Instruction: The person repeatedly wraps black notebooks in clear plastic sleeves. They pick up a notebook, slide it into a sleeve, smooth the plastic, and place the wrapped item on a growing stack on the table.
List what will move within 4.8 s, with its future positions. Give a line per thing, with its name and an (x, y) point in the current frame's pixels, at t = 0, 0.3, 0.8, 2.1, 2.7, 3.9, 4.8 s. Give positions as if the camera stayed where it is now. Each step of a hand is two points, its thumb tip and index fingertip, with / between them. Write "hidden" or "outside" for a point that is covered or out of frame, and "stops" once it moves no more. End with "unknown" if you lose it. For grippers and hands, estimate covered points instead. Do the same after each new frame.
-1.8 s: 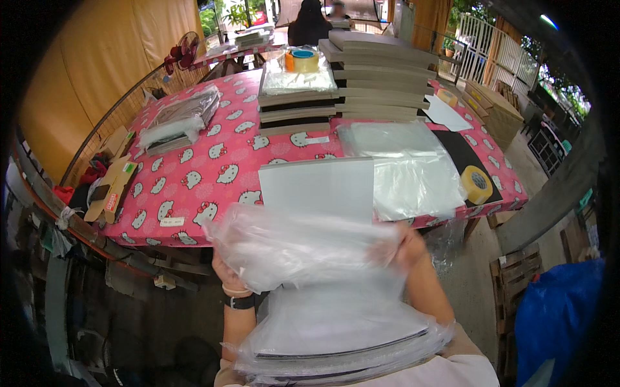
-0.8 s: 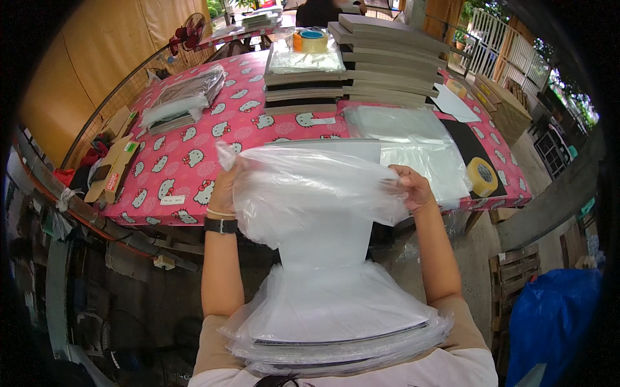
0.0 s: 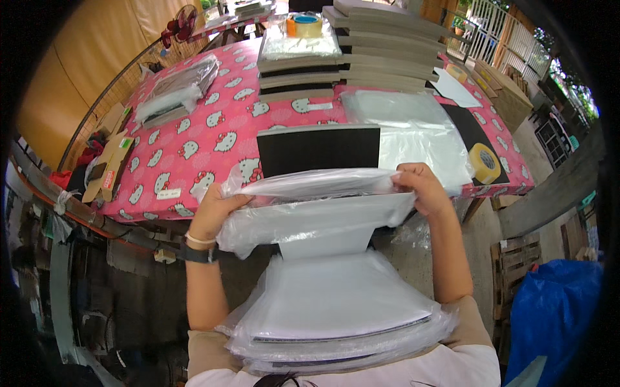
clear plastic sleeve: (320, 208) (323, 202) (332, 293) (337, 297) stops
clear plastic sleeve: hidden (216, 233) (243, 250) (306, 202) (323, 204) (325, 223) (314, 208)
thin black-and-white notebook board: (323, 215) (324, 205) (332, 293) (337, 297) stops
left hand: (248, 193)/(250, 180) (258, 217)/(258, 217) (275, 253)/(267, 249) (319, 185)/(322, 174) (328, 192)/(320, 191) (336, 209)/(332, 202) (121, 221)/(135, 210)
right hand: (396, 178)/(396, 187) (390, 194)/(382, 189) (370, 237)/(371, 238) (333, 188)/(332, 193) (354, 173)/(352, 178) (355, 178)/(355, 194) (418, 165)/(409, 174)

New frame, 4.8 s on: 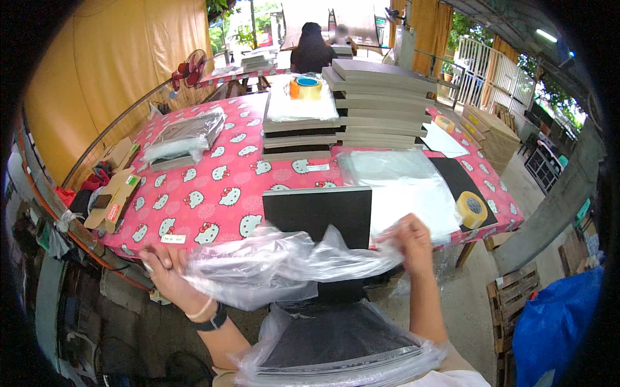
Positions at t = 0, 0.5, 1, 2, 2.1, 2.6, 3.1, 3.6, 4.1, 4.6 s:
clear plastic sleeve: (315, 261) (331, 286) (334, 284) (326, 291) (293, 295) (292, 289) (313, 212) (319, 251) (323, 291) (336, 336)
clear plastic sleeve: hidden hidden hidden hidden hidden hidden (277, 265) (263, 288) (244, 299) (229, 278)
thin black-and-white notebook board: (318, 221) (318, 221) (318, 221) (318, 221) (318, 221) (318, 221) (318, 249) (317, 271) (323, 293) (336, 336)
left hand: (144, 255)/(159, 248) (324, 326)/(333, 322) (263, 300)/(256, 296) (251, 300)/(267, 283) (203, 274)/(235, 254) (212, 279)/(233, 254) (264, 213)/(263, 190) (257, 247)/(260, 245) (273, 298)/(272, 296) (188, 246)/(185, 245)
right hand: (402, 223)/(396, 231) (367, 276)/(364, 278) (429, 218)/(421, 228) (419, 240)/(386, 227) (365, 309)/(341, 291) (374, 315)/(350, 319) (372, 211)/(370, 186) (384, 234)/(377, 232) (365, 291)/(365, 290) (359, 292)/(346, 290)

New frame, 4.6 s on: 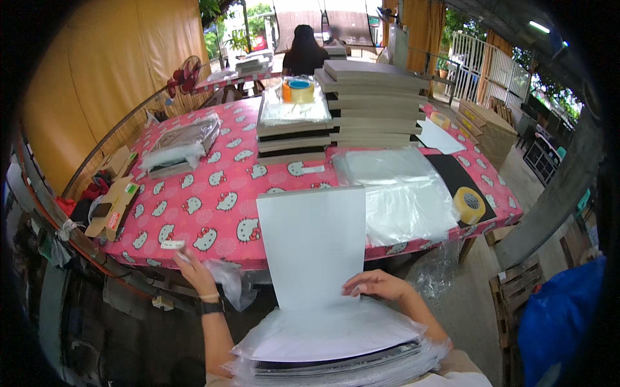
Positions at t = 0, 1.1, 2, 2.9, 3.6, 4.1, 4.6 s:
clear plastic sleeve: (228, 281) (328, 255) (323, 254) (341, 254) (323, 269) (305, 267) (319, 261)
left hand: (186, 250)/(184, 249) (328, 231)/(322, 219) (333, 228)/(332, 228) (317, 239)/(320, 239) (324, 273)/(303, 230) (235, 261)/(258, 252) (238, 249)/(239, 221)
right hand: (358, 291)/(345, 290) (345, 230)/(349, 226) (343, 232)/(345, 238) (331, 241)/(335, 245) (321, 253)/(324, 258) (407, 251)/(386, 246) (381, 243)/(387, 240)

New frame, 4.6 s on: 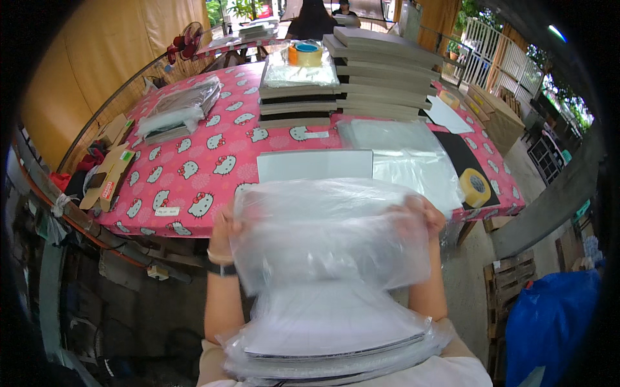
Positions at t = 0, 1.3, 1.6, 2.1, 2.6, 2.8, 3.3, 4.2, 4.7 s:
clear plastic sleeve: (329, 232) (322, 295) (336, 319) stops
clear plastic sleeve: hidden hidden (413, 182) (413, 182) (415, 185) (413, 184) (414, 186) (329, 216) (266, 273)
thin black-and-white notebook board: (316, 174) (322, 295) (336, 319) stops
left hand: (235, 215)/(237, 185) (268, 272)/(266, 273) (260, 268)/(256, 263) (260, 251)/(259, 248) (254, 240)/(255, 237) (258, 238)/(258, 233) (260, 245)/(260, 240) (257, 205)/(256, 197) (214, 210)/(222, 198)
right hand: (387, 216)/(394, 213) (367, 261)/(367, 258) (384, 231)/(386, 224) (399, 198)/(402, 193) (408, 184)/(405, 193) (409, 175)/(408, 182) (414, 168)/(412, 175) (380, 183)/(380, 172) (379, 161)/(382, 150)

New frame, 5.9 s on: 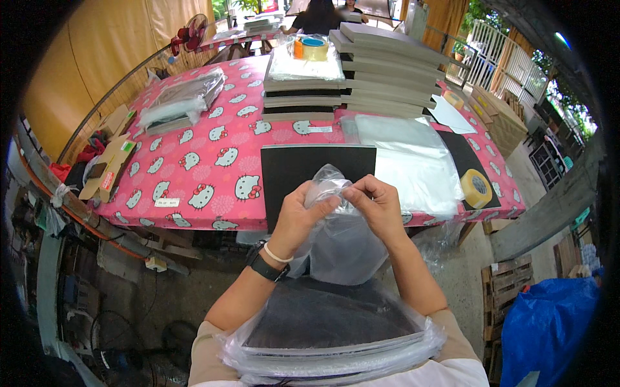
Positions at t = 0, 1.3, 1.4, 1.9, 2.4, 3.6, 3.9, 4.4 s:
clear plastic sleeve: (337, 227) (322, 223) (319, 219) (392, 202) (287, 270) (316, 166) (323, 199) (324, 218)
clear plastic sleeve: hidden hidden hidden (222, 227) (231, 245) (270, 228) (275, 250) (265, 263)
thin black-and-white notebook board: (315, 184) (315, 184) (315, 184) (315, 184) (315, 184) (315, 184) (323, 224) (324, 221)
left hand: (335, 198)/(336, 191) (301, 205)/(318, 198) (301, 204)/(314, 198) (143, 233)/(144, 227) (214, 245)/(238, 236) (261, 160)/(259, 136) (259, 196)/(258, 180) (261, 239)/(264, 238)
right hand: (348, 191)/(351, 195) (346, 191)/(345, 200) (354, 198)/(349, 203) (477, 170)/(465, 174) (363, 314)/(352, 312) (380, 163)/(377, 143) (389, 195)/(387, 179) (391, 238)/(385, 231)

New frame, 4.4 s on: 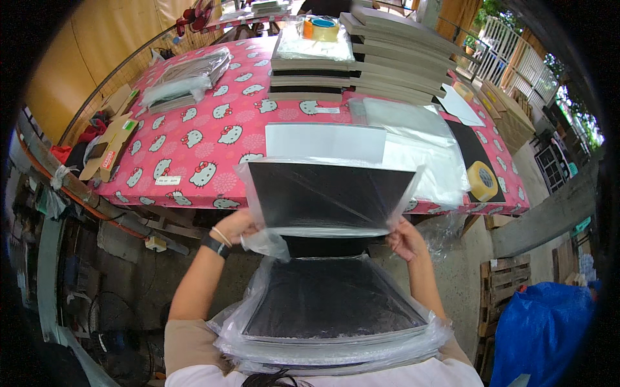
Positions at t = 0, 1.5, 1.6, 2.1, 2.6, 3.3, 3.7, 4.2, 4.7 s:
clear plastic sleeve: (329, 198) (333, 297) stops
clear plastic sleeve: (266, 244) (300, 185) (295, 184) (304, 189) (328, 210) (303, 215) (284, 224) (332, 184) (334, 155)
thin black-and-white notebook board: (329, 201) (333, 297) stops
thin black-and-white notebook board: (325, 144) (325, 144) (325, 144) (325, 144) (325, 144) (325, 144) (325, 144) (325, 144) (323, 203)
left hand: (263, 218)/(267, 218) (318, 178)/(328, 166) (318, 178)/(332, 172) (324, 184)/(326, 182) (280, 206)/(286, 213) (227, 179)/(254, 173) (203, 180)/(234, 160) (234, 181)/(249, 157) (266, 153)/(268, 136)
right hand: (395, 223)/(390, 217) (342, 190)/(339, 194) (341, 187)/(339, 190) (342, 187)/(343, 196) (420, 167)/(409, 180) (396, 223)/(379, 217) (386, 243)/(353, 241) (427, 193)/(411, 169) (396, 165)/(397, 165)

